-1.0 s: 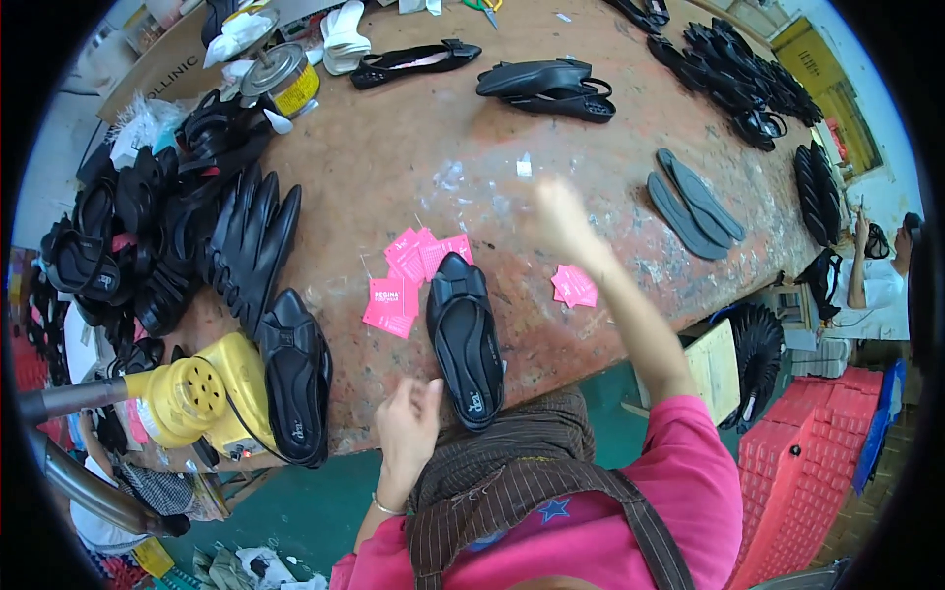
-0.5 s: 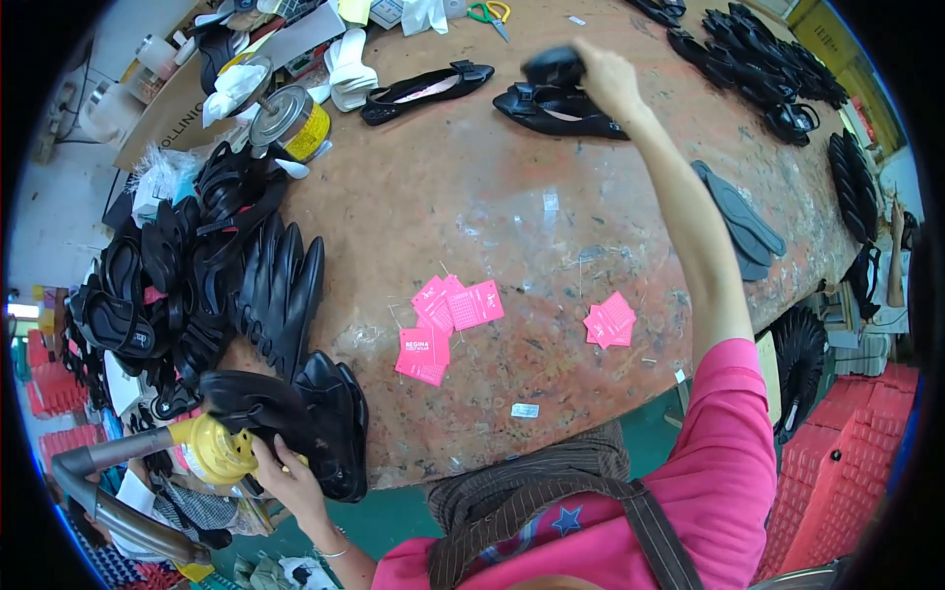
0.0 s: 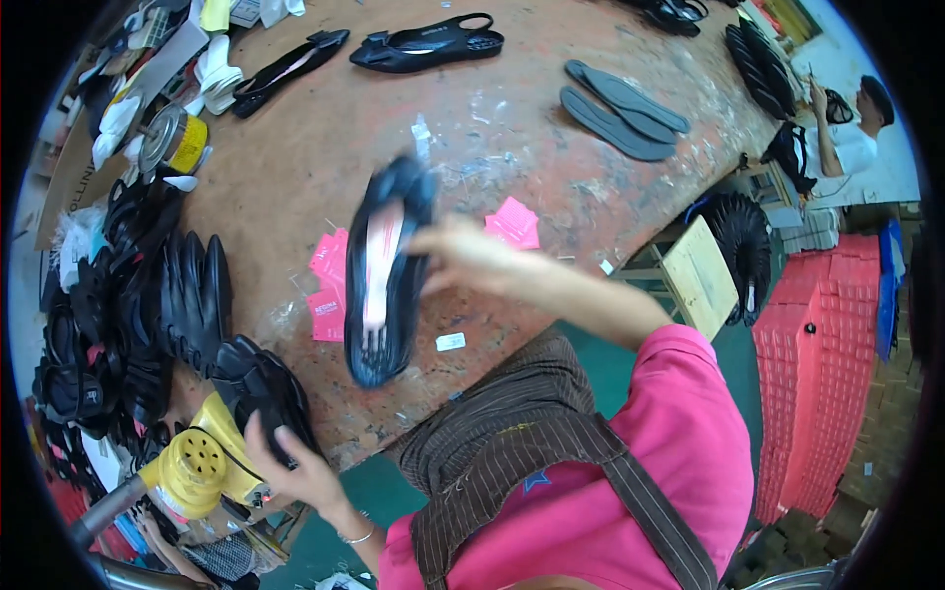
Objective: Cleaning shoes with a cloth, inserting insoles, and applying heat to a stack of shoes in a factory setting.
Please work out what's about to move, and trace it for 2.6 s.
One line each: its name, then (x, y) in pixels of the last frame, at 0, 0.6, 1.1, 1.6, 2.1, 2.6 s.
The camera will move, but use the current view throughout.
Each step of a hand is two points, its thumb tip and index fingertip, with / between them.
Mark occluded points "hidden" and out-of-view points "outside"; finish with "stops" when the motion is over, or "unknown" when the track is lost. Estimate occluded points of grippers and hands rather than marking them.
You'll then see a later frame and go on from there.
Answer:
black flat shoe with bow and black insole: (269, 409) (277, 426) stops
black flat shoe with bow and pink inner strip: (387, 273) (404, 324) (406, 373) (407, 381) (391, 398) (394, 395)
gray and black insole: (628, 96) (622, 99) (633, 110) (461, 315) (398, 394) (398, 390)
left hand: (288, 428)/(262, 413) (405, 369)/(379, 344) (367, 374)/(369, 359) (380, 433)/(355, 421) (387, 417)/(358, 410) (382, 407)/(364, 405)
right hand: (404, 239)/(393, 241) (648, 120)/(642, 99) (657, 98)/(637, 70) (493, 275)/(461, 224) (421, 396)/(393, 395) (417, 396)/(388, 395)

